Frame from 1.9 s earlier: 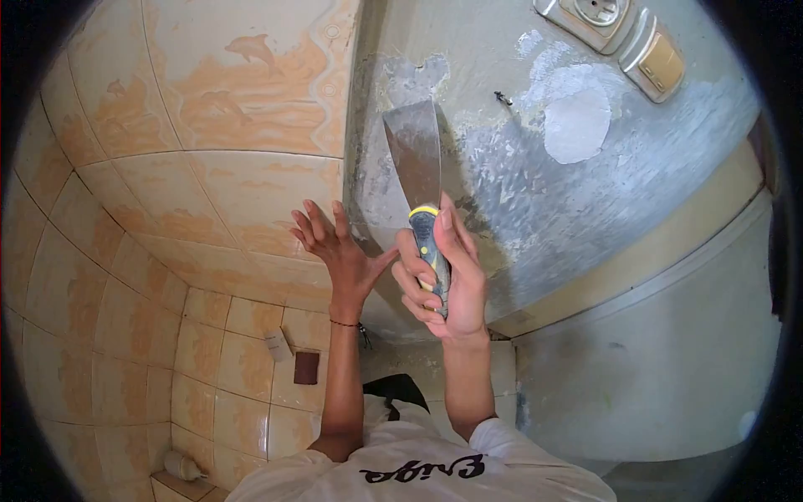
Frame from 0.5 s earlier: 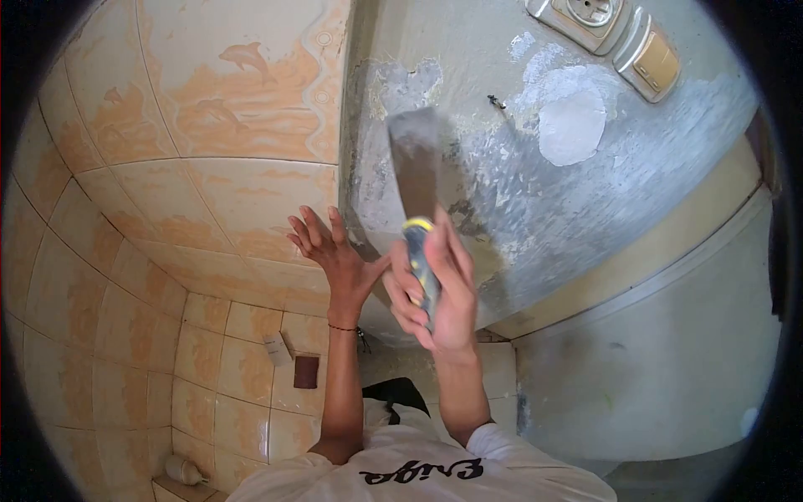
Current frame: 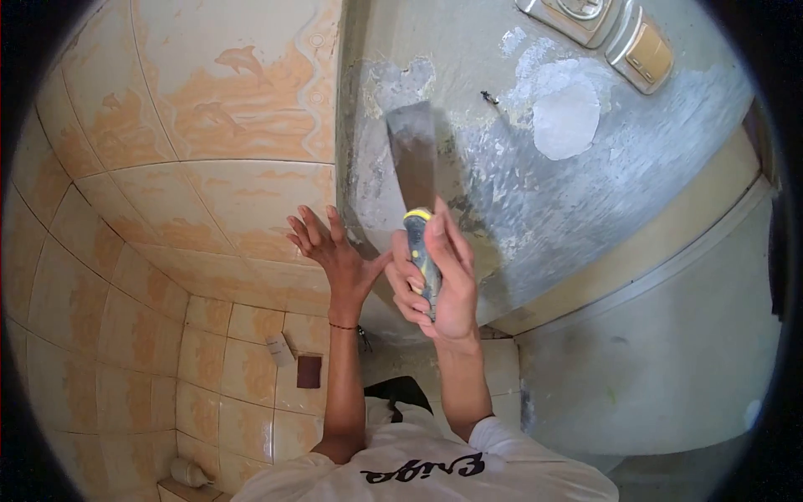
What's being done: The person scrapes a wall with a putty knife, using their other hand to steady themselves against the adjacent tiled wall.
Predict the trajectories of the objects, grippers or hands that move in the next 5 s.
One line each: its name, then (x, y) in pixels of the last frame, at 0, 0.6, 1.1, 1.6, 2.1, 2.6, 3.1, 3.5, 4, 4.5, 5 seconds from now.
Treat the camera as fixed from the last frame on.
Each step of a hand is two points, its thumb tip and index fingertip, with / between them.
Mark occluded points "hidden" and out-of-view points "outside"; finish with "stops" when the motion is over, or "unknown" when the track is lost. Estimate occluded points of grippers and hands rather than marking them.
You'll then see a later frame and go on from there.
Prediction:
putty knife with grey and yellow handle: (418, 203) (411, 200) (413, 209) (410, 204) (407, 200) (393, 188) (412, 214) (412, 221) (402, 207) (393, 219) (397, 214)
right hand: (440, 213)/(407, 181) (435, 207)/(401, 175) (432, 213)/(401, 182) (435, 214)/(401, 196) (433, 207)/(410, 216) (422, 196)/(383, 183) (443, 224)/(406, 191) (439, 226)/(407, 204) (428, 214)/(396, 185) (417, 225)/(388, 188) (426, 217)/(393, 199)

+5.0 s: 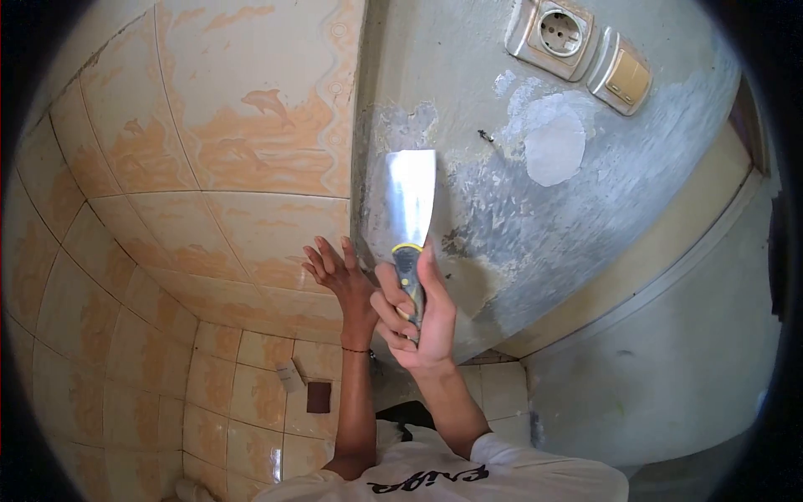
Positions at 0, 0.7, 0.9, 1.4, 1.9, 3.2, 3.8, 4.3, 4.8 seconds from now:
putty knife with grey and yellow handle: (408, 242) (404, 228) (420, 263) (478, 264) (442, 247) (433, 250) stops
left hand: (379, 259)/(344, 235) (379, 259)/(343, 235) (401, 267)/(342, 235) (414, 275)/(340, 237) unknown
right hand: (434, 245)/(404, 229) (432, 240)/(399, 211) (428, 286)/(409, 247) (465, 285)/(471, 253) (437, 269)/(461, 216) (433, 269)/(452, 223) (435, 267)/(451, 223) (431, 269)/(449, 223) (427, 266)/(447, 221)

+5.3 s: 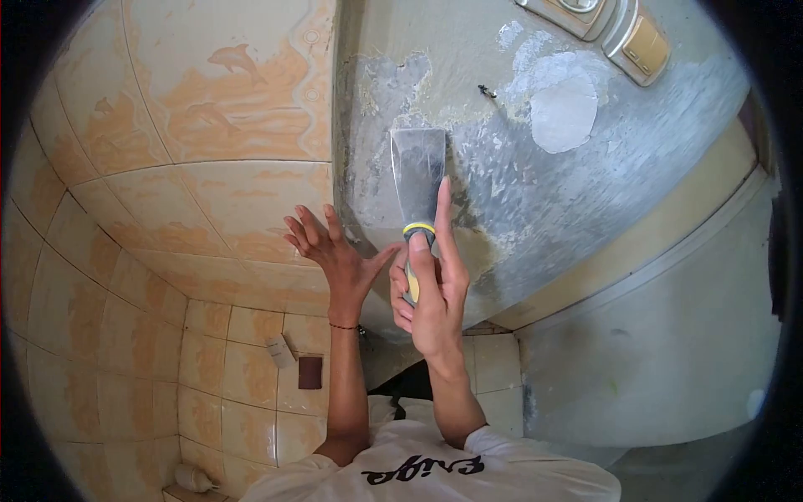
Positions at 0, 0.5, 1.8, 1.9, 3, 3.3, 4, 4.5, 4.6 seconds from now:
putty knife with grey and yellow handle: (419, 217) (423, 222) (448, 231) (447, 211) (421, 204) (434, 214) (452, 222) (465, 226) (466, 223)
right hand: (418, 236)/(443, 186) (422, 242)/(444, 194) (454, 243)/(470, 198) (453, 225)/(470, 179) (424, 224)/(439, 167) (437, 233)/(452, 179) (455, 243)/(478, 188) (463, 246)/(488, 196) (465, 247)/(487, 199)

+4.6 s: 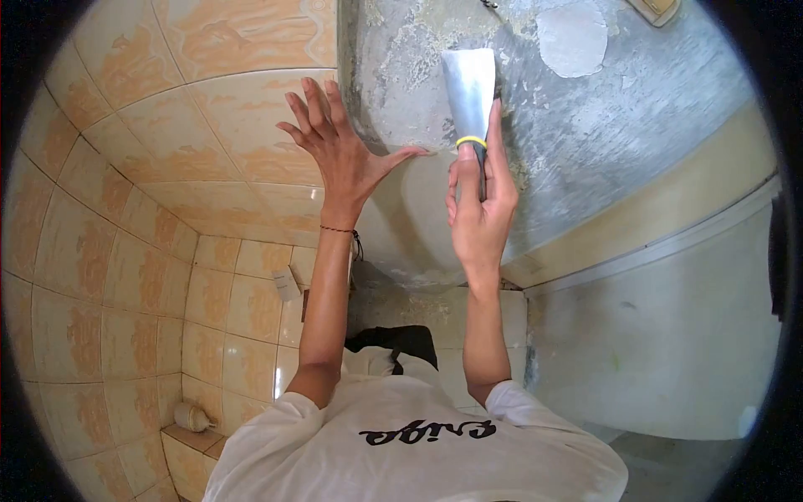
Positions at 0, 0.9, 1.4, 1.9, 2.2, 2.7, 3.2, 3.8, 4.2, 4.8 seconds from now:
putty knife with grey and yellow handle: (470, 131) (476, 143) (482, 141) (484, 126) (471, 116) (462, 117) (466, 111) (475, 109) (472, 103) (471, 110)
right hand: (469, 152)/(494, 110) (475, 158)/(498, 119) (471, 165)/(502, 128) (472, 146)/(500, 111) (464, 139)/(488, 102) (457, 140)/(486, 93) (462, 132)/(490, 87) (468, 129)/(497, 80) (464, 120)/(495, 75) (466, 129)/(498, 83)

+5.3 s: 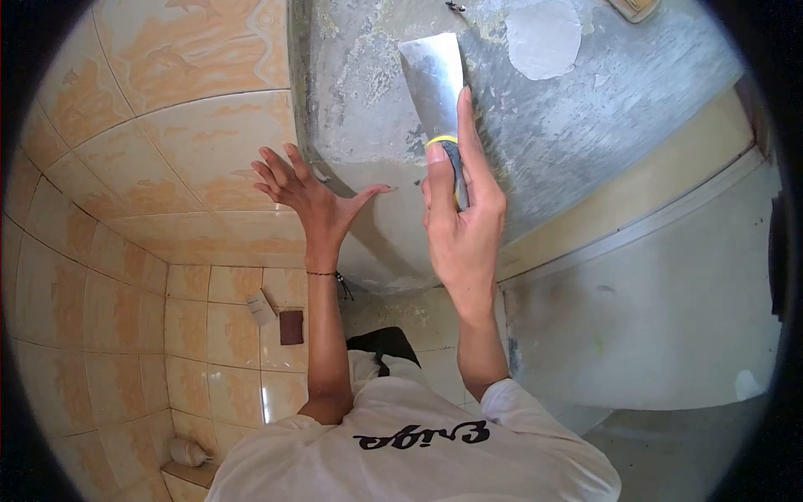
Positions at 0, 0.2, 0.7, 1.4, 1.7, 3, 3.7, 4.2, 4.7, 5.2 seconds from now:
putty knife with grey and yellow handle: (439, 129) (432, 114) (431, 113) (435, 123) (436, 125) (439, 129) (431, 127) (429, 124) (423, 119) (420, 120)
right hand: (433, 151)/(465, 98) (428, 137)/(464, 78) (432, 137)/(461, 80) (426, 146)/(461, 92) (432, 149)/(460, 95) (429, 152)/(463, 96) (421, 150)/(456, 96) (428, 148)/(453, 98) (422, 144)/(449, 90) (416, 146)/(444, 92)

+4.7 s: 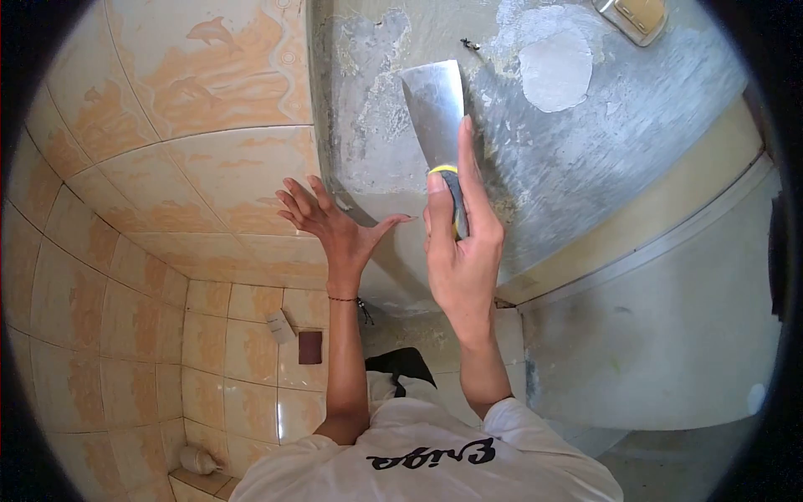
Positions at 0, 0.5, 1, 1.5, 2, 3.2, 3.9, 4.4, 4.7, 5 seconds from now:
putty knife with grey and yellow handle: (442, 158) (438, 160) (436, 159) (433, 159) (430, 164) (442, 173) (463, 172) (462, 162) stops
right hand: (440, 183)/(465, 129) (435, 186)/(461, 131) (435, 186)/(462, 132) (428, 184)/(459, 128) (427, 188)/(458, 135) (440, 197)/(462, 152) (460, 199)/(489, 142) (465, 188)/(484, 134) stops

